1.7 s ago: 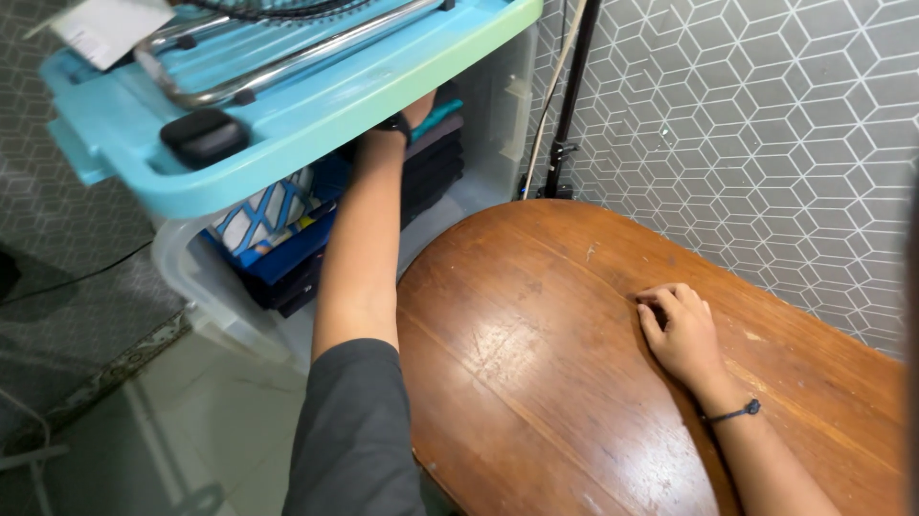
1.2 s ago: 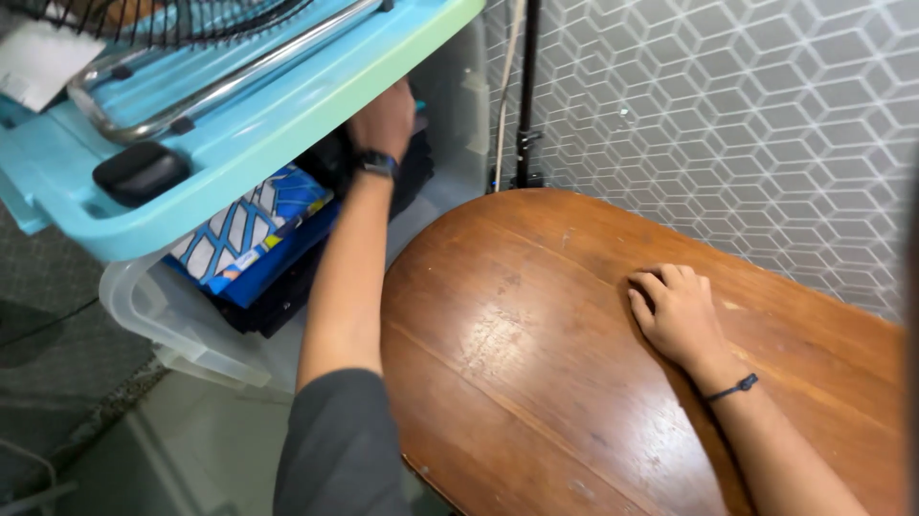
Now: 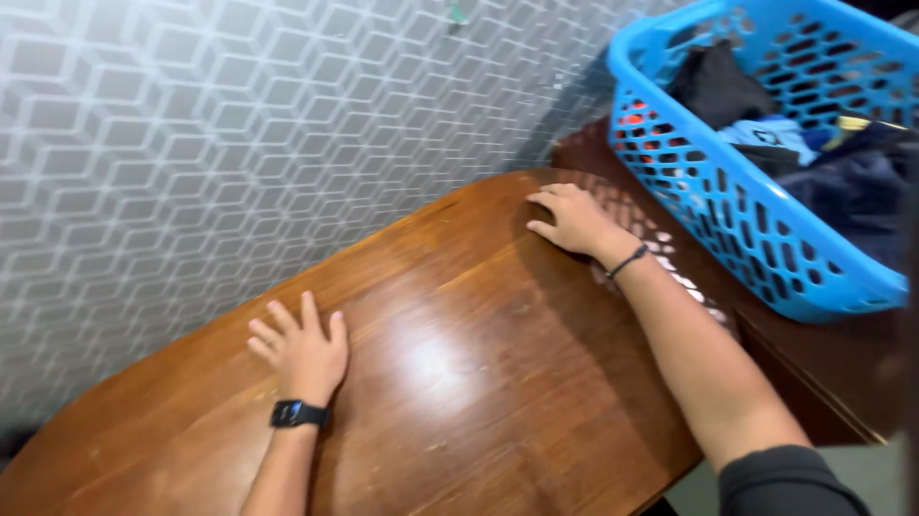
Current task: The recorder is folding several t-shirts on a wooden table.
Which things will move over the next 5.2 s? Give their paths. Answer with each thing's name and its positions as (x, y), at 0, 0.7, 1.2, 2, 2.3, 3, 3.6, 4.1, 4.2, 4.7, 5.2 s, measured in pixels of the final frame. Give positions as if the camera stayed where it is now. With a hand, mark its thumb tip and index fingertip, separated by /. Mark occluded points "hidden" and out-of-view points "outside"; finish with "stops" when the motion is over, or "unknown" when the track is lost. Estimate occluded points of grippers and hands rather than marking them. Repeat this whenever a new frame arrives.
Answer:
yellow and black BLACKID t-shirt with white sleeves: (866, 133) (866, 133) (908, 142) (905, 154) (894, 164) (836, 51) (271, 329) (304, 383) (328, 387) (377, 348) (408, 297)
left hand: (339, 317)/(304, 292) (360, 296)/(330, 270) (361, 295)/(332, 270) (362, 292)/(333, 266) (360, 294)/(331, 267) (360, 287)/(332, 262) (189, 285)/(87, 261) (209, 351)/(211, 348) (272, 365)/(270, 348) (360, 402)/(339, 322) (303, 324)/(292, 294)
right hand: (531, 221)/(534, 195) (901, 111)/(914, 80) (895, 152)/outside (889, 128)/outside (901, 145)/outside (802, 58)/(786, 57) (391, 226)/(375, 232) (324, 337)/(310, 303) (313, 402)/(286, 303) (362, 343)/(334, 322) (381, 241)/(377, 228)

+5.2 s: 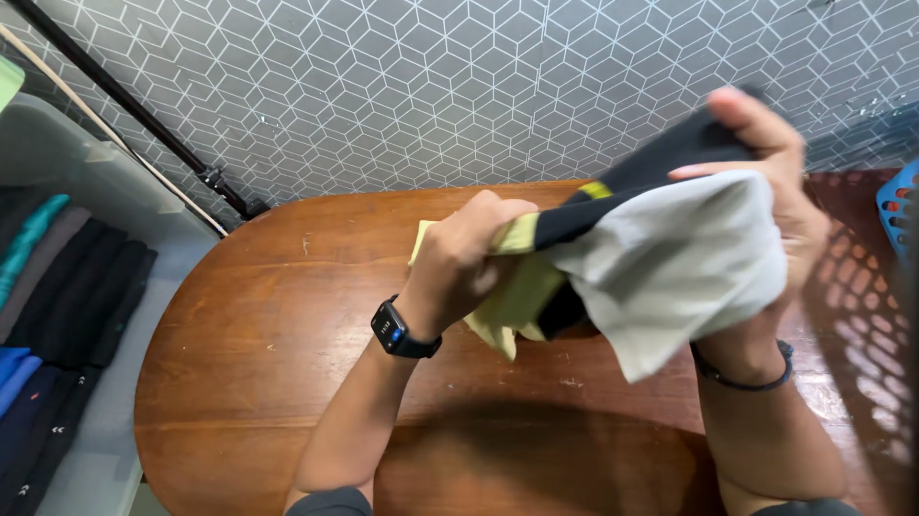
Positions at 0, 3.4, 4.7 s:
yellow and black BLACKID t-shirt with white sleeves: (596, 258) (520, 376) (499, 351)
left hand: (512, 238)/(530, 207) (301, 460)/(291, 407) (380, 220)/(352, 198)

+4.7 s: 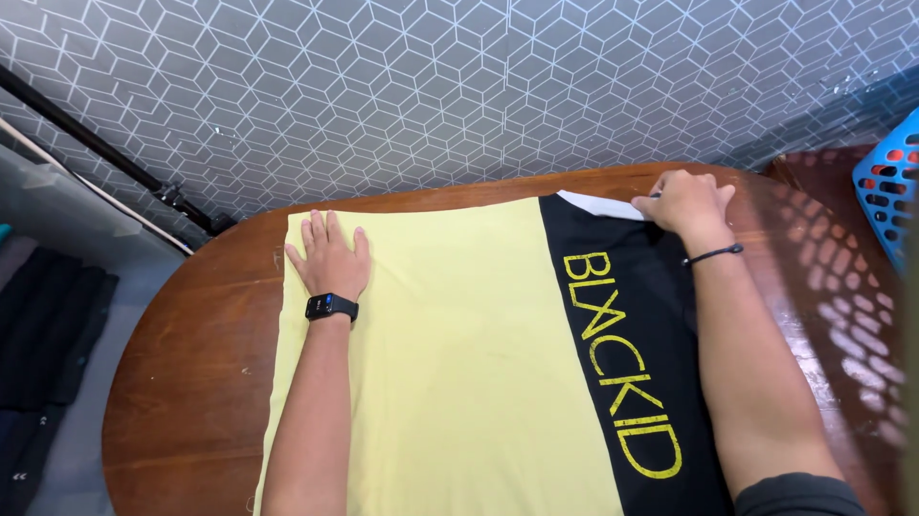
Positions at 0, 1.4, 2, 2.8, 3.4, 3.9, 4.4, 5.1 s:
left hand: (359, 233)/(327, 212) (359, 233)/(329, 211) (358, 233)/(328, 212) (358, 231)/(329, 210) (351, 229)/(327, 207) (440, 246)/(419, 216) (338, 218)/(344, 202) (329, 219)/(328, 214)
right hand: (637, 204)/(656, 201) (645, 194)/(647, 171) (656, 169)/(642, 160) (624, 193)/(640, 133) (645, 181)/(652, 166) (563, 238)/(564, 209) (655, 177)/(682, 149) (632, 156)/(637, 156)

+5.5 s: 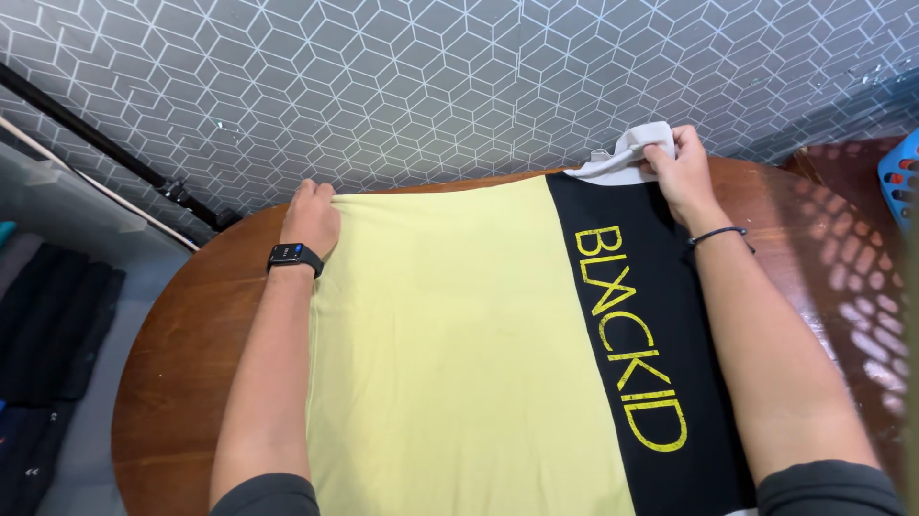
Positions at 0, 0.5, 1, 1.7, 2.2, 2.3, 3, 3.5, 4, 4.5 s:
yellow and black BLACKID t-shirt with white sleeves: (517, 341) (538, 371) (546, 403) (555, 401) (576, 397) (575, 397) (557, 391) (554, 397) (552, 394) (527, 334)
left hand: (327, 204)/(330, 195) (298, 277)/(300, 279) (283, 403)/(290, 384) (526, 365)/(526, 345) (666, 321)/(674, 272) (665, 325)/(673, 272) (581, 298)/(588, 254) (342, 297)/(340, 267) (303, 296)/(298, 296) (298, 232)/(279, 226)
right hand: (649, 145)/(658, 138) (757, 186)/(746, 177) (808, 312)/(802, 305) (780, 374)/(767, 356) (778, 438)/(781, 400) (786, 415)/(796, 367) (690, 293)/(709, 241) (706, 277)/(713, 240) (756, 237)/(768, 229) (715, 181)/(725, 173)

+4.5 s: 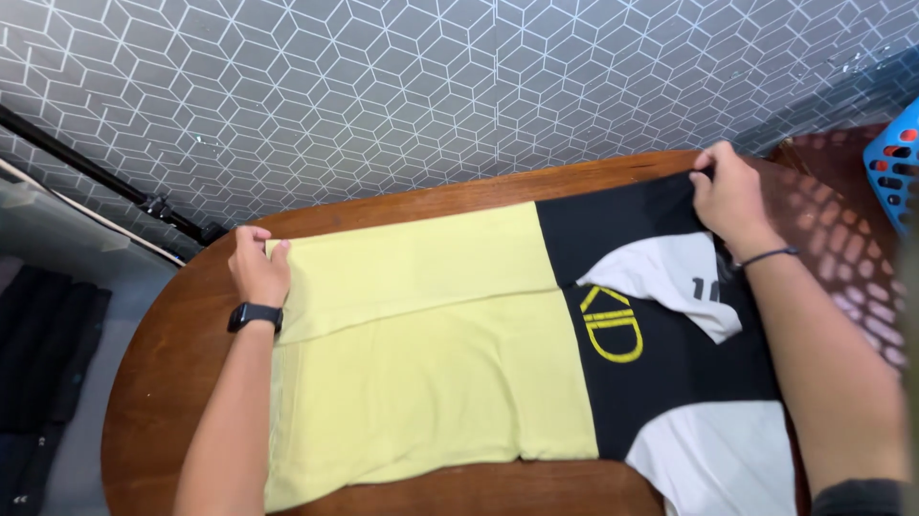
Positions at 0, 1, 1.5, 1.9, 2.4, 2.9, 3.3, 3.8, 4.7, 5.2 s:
yellow and black BLACKID t-shirt with white sleeves: (517, 333) (500, 295) (497, 292) (502, 293) (508, 300) (503, 307) (503, 294) (501, 292) (500, 295) (496, 298)
left hand: (286, 243)/(266, 237) (466, 201)/(462, 176) (356, 238)/(339, 208) (325, 247)/(303, 218) (323, 243)/(302, 213) (584, 251)/(588, 225) (578, 273)/(587, 257) (575, 201)/(563, 201) (557, 195)/(552, 173) (591, 225)/(576, 183)
right hand: (693, 174)/(702, 166) (492, 210)/(491, 180) (478, 226)/(483, 187) (535, 200)/(536, 187) (640, 276)/(645, 245) (647, 274)/(637, 264) (655, 276)/(659, 258) (644, 187)/(657, 154) (639, 192)/(636, 156) (601, 220)/(617, 173)

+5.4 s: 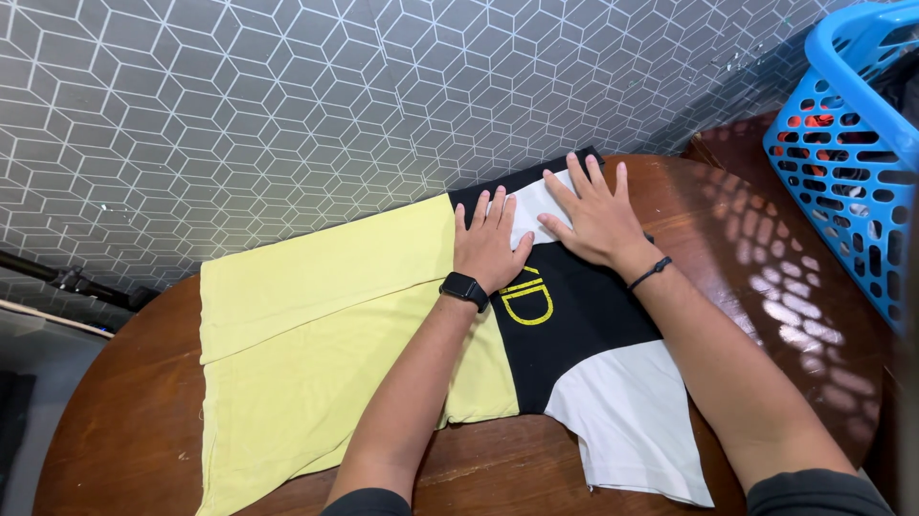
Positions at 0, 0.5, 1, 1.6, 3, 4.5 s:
yellow and black BLACKID t-shirt with white sleeves: (448, 318) (451, 320) (451, 319) (455, 320) (453, 330) (420, 256)
left hand: (529, 235)/(509, 195) (529, 238)/(526, 195) (506, 235)/(503, 200) (258, 297)/(246, 264) outside/(248, 500) (199, 268)/(204, 264)
right hand: (542, 219)/(552, 175) (559, 204)/(554, 185) (548, 219)/(540, 188) (551, 222)/(542, 188) (714, 492)/(704, 447) (582, 116)/(584, 118)

